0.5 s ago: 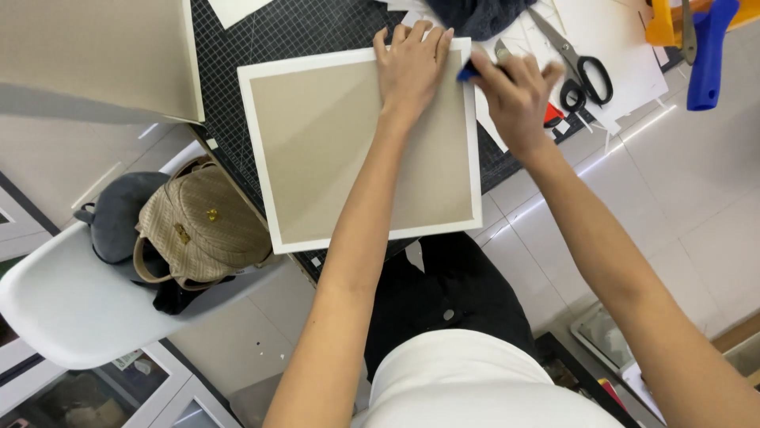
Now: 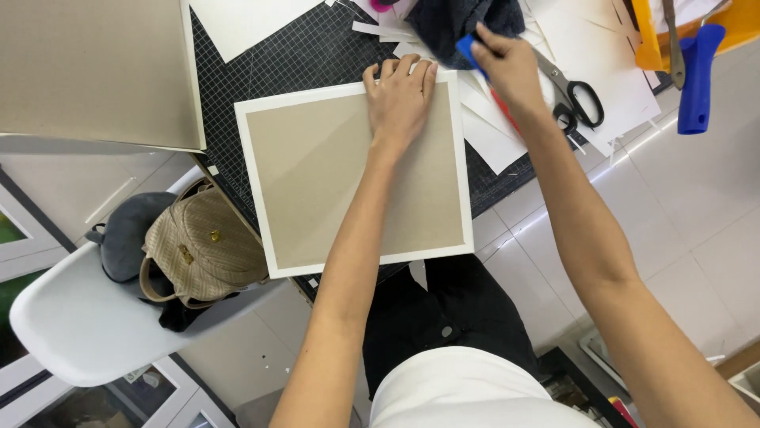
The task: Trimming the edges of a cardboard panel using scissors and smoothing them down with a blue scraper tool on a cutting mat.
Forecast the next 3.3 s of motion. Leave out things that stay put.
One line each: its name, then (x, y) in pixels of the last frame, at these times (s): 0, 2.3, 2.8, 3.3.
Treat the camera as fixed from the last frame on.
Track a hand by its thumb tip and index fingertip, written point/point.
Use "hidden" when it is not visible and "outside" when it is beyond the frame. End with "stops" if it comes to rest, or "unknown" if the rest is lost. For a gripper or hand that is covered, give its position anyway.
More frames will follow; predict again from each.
blue scraper with black felt edge: (470, 51) (492, 180) (480, 105) hidden
right hand: (472, 48)/(477, 25) (482, 184)/(497, 171) (474, 98)/(489, 85) unknown

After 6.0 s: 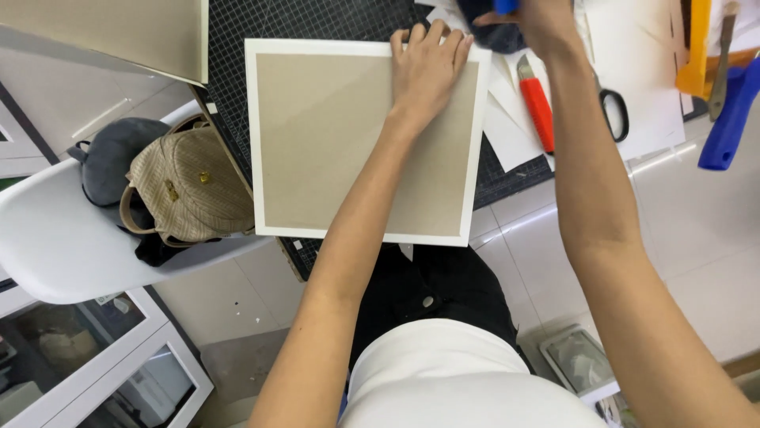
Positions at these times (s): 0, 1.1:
left hand: (472, 37)/(460, 42) (439, 30)/outside

